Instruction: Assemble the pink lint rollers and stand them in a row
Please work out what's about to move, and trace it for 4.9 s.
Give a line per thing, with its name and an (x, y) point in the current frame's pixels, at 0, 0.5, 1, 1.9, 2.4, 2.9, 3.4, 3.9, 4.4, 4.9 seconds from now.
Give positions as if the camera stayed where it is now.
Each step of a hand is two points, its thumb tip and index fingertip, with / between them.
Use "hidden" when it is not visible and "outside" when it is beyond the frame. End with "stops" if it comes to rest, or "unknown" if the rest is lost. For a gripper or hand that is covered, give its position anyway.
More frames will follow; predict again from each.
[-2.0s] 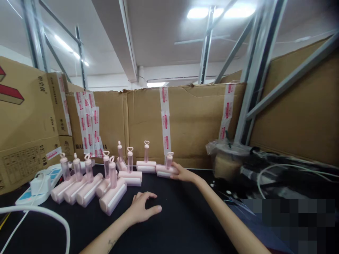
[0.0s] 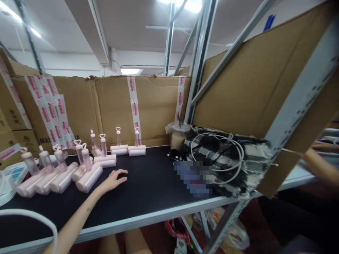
pink lint roller frame: (89, 174) (92, 167) (97, 181) (135, 167) (135, 171) (134, 171) (147, 149) (128, 170) (122, 172) (118, 174)
heart-topped roller handle: (87, 159) (87, 154) (95, 165) (154, 137) (140, 156) (138, 161) (136, 166) stops
white adhesive roll: (93, 179) (94, 172) (101, 187) (136, 174) (136, 178) (134, 177) (143, 153) (121, 174) (115, 173) (113, 174)
translucent roller cover: (93, 184) (95, 177) (102, 190) (136, 176) (136, 181) (136, 181) (134, 174) stops
left hand: (125, 177)/(127, 173) (98, 165)/(97, 162) (93, 188)/(91, 183) (129, 174)/(127, 166) (127, 178)/(127, 167) (129, 180)/(127, 168) (129, 178)/(126, 165) (121, 161)/(119, 159) (122, 162)/(118, 159) (118, 162)/(116, 158)

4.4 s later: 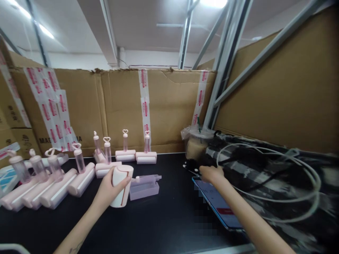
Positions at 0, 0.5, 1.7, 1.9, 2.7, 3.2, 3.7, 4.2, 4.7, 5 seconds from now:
pink lint roller frame: (128, 186) (118, 190) (117, 193) (121, 199) (126, 190) (142, 207) (161, 173) (167, 185) (165, 189) (163, 193)
white adhesive roll: (119, 188) (114, 188) (113, 189) (115, 192) (113, 191) (124, 206) (99, 177) (123, 178) (129, 179) (123, 179)
clear-handled screwdriver: hidden (144, 173) (137, 182) (140, 201) (129, 206) (151, 177) (172, 158) (171, 163) (155, 169) (160, 173)
left hand: (128, 176)/(124, 171) (124, 175)/(121, 169) (123, 179)/(123, 171) (125, 181)/(123, 175) (126, 178)/(121, 172) (134, 180)/(131, 178) (92, 157)/(94, 158) (131, 179)/(125, 171) (138, 179)/(139, 169) (133, 179)/(131, 168)
right hand: (193, 168)/(194, 165) (146, 176)/(142, 173) (147, 192)/(138, 186) (138, 206)/(134, 199) (122, 216)/(127, 208) (143, 180)/(139, 178) (163, 156)/(163, 156) (161, 169)/(166, 168) (147, 174)/(147, 168) (160, 167)/(156, 175)

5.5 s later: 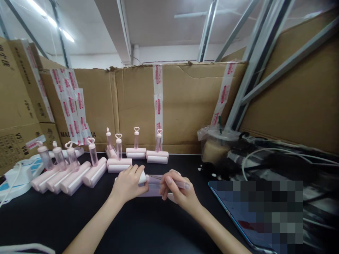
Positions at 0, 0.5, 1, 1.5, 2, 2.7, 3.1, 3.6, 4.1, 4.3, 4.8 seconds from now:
white adhesive roll: (135, 179) (133, 180) (137, 179) (135, 179) (133, 166) (138, 170) (142, 171) (147, 173) (143, 174) (136, 166) (152, 188)
clear-handled screwdriver: (171, 181) (166, 186) (176, 181) (166, 187) (180, 174) (173, 173) (172, 176) (171, 166) (168, 168) (167, 165) (166, 175)
left hand: (143, 179)/(143, 168) (144, 179)/(143, 170) (149, 180)/(146, 167) (147, 183)/(143, 173) (143, 170)/(139, 155) (130, 165)/(130, 163) (132, 166)/(132, 167) (134, 166)/(134, 163) (135, 167)/(135, 163) (129, 162)/(130, 159) (148, 196)/(146, 175)
right hand: (166, 177)/(163, 186) (159, 182)/(157, 190) (173, 173)/(169, 182) (159, 183)/(157, 191) (174, 166)/(171, 177) (172, 166)/(169, 175) (165, 169)/(164, 180) (160, 173)/(168, 168) (159, 178)/(163, 168) (164, 175)/(163, 170) (168, 182)/(163, 178)

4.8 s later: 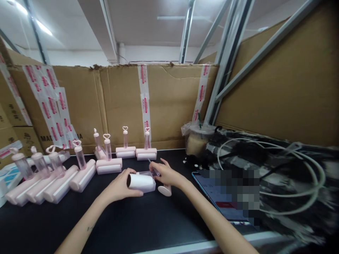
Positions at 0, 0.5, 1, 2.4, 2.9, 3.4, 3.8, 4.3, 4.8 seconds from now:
pink lint roller frame: (166, 186) (166, 186) (166, 186) (171, 169) stops
heart-topped roller handle: (148, 174) (164, 163) (170, 152) (170, 164) stops
white adhesive roll: (141, 183) (137, 175) (153, 166) (168, 153) stops
translucent roller cover: (145, 189) (140, 181) (155, 172) (163, 160) (165, 159) stops
pink lint roller frame: (146, 151) (146, 151) (146, 151) (146, 151) (146, 151) (134, 167) (131, 212) (123, 172) (131, 178)
heart-topped roller handle: (147, 139) (147, 139) (147, 139) (147, 139) (147, 139) (120, 199) (107, 212) (117, 200) (147, 205)
white adhesive roll: (146, 156) (146, 156) (146, 156) (146, 156) (146, 156) (137, 160) (143, 212) (124, 163) (126, 171)
translucent roller cover: (146, 159) (146, 159) (146, 159) (146, 159) (146, 159) (137, 158) (151, 213) (146, 164) (131, 170)
clear-handled screwdriver: (155, 169) (175, 151) (184, 146) (174, 152) (151, 135) (134, 185) (146, 175) (158, 151) (150, 165)
left hand: (139, 192)/(136, 172) (134, 182)/(131, 168) (151, 173)/(144, 160) (165, 176)/(161, 156) (142, 180)/(144, 177) (129, 157)/(135, 166) (136, 199)/(140, 194) (118, 166)/(119, 164) (123, 174)/(124, 168)
right hand: (157, 176)/(152, 173) (175, 160)/(174, 157) (176, 148)/(177, 146) (177, 172)/(172, 158) (144, 135)/(151, 132) (131, 204)/(129, 194) (136, 185)/(133, 174) (145, 165)/(146, 153) (142, 168)/(138, 156)

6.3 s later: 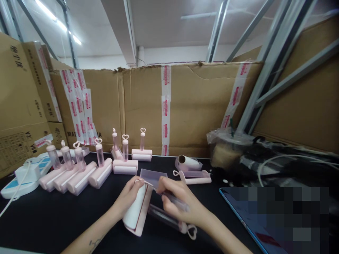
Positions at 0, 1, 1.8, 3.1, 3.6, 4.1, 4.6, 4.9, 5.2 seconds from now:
pink lint roller frame: (144, 210) (145, 201) (158, 188) (144, 216) stops
heart-topped roller handle: (171, 219) (161, 205) (176, 189) (167, 210) stops
white adhesive roll: (135, 207) (133, 200) (114, 176) (141, 170) (140, 171) (139, 171) (141, 163) stops
clear-handled screwdriver: (168, 195) (167, 187) (183, 188) (174, 182) (173, 182) (168, 188) (182, 177) (180, 173) (180, 175)
left hand: (144, 180)/(146, 185) (139, 172)/(140, 177) (110, 156)/(114, 154) (148, 172)/(145, 164) (147, 172)/(143, 165) (145, 173)/(144, 164) (136, 154)/(134, 148) (135, 157)/(132, 155) (136, 159)/(135, 158)
right hand: (167, 195)/(163, 196) (156, 187)/(161, 191) (164, 193)/(176, 191) (165, 174)/(162, 176) (164, 174)/(161, 178) (158, 177)/(154, 185) (173, 167)/(163, 171) (175, 163)/(165, 168) (174, 164)/(165, 170)

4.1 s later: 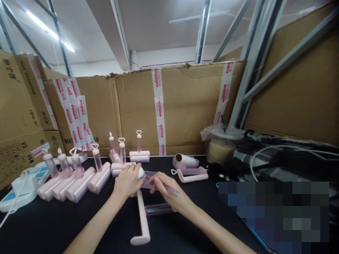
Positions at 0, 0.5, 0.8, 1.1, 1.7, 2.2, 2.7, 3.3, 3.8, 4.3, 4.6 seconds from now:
pink lint roller frame: (143, 217) (143, 217) (143, 217) (143, 217) (143, 217) (141, 222) (138, 178) (138, 183) (136, 179) (136, 173) (102, 164)
heart-topped roller handle: (162, 209) (162, 209) (162, 209) (162, 209) (162, 209) (156, 212) (153, 180) (153, 180) (152, 180) (150, 179) (189, 152)
white adhesive roll: (137, 173) (137, 165) (138, 165) (138, 167) (150, 174) (151, 179) stops
clear-handled screwdriver: (164, 187) (177, 176) (175, 171) (175, 174) (167, 181) (166, 208) (166, 188) (164, 190) (167, 189) (160, 188) (206, 165)
left hand: (143, 175)/(141, 165) (132, 156)/(130, 151) (131, 159)/(129, 158) (133, 161)/(132, 160) (148, 170)/(142, 164) (132, 220)/(142, 202) (141, 164)/(145, 170) (144, 165)/(143, 173) (144, 168)/(143, 169) (144, 163)/(140, 170) (108, 151)/(112, 159)
right hand: (154, 177)/(151, 186) (168, 166)/(159, 171) (170, 162)/(161, 168) (169, 163)/(161, 170) (154, 181)/(158, 177) (164, 223)/(159, 208) (162, 184)/(157, 186) (157, 184)/(158, 186) (152, 184)/(157, 186) (150, 180)/(156, 183) (182, 159)/(196, 168)

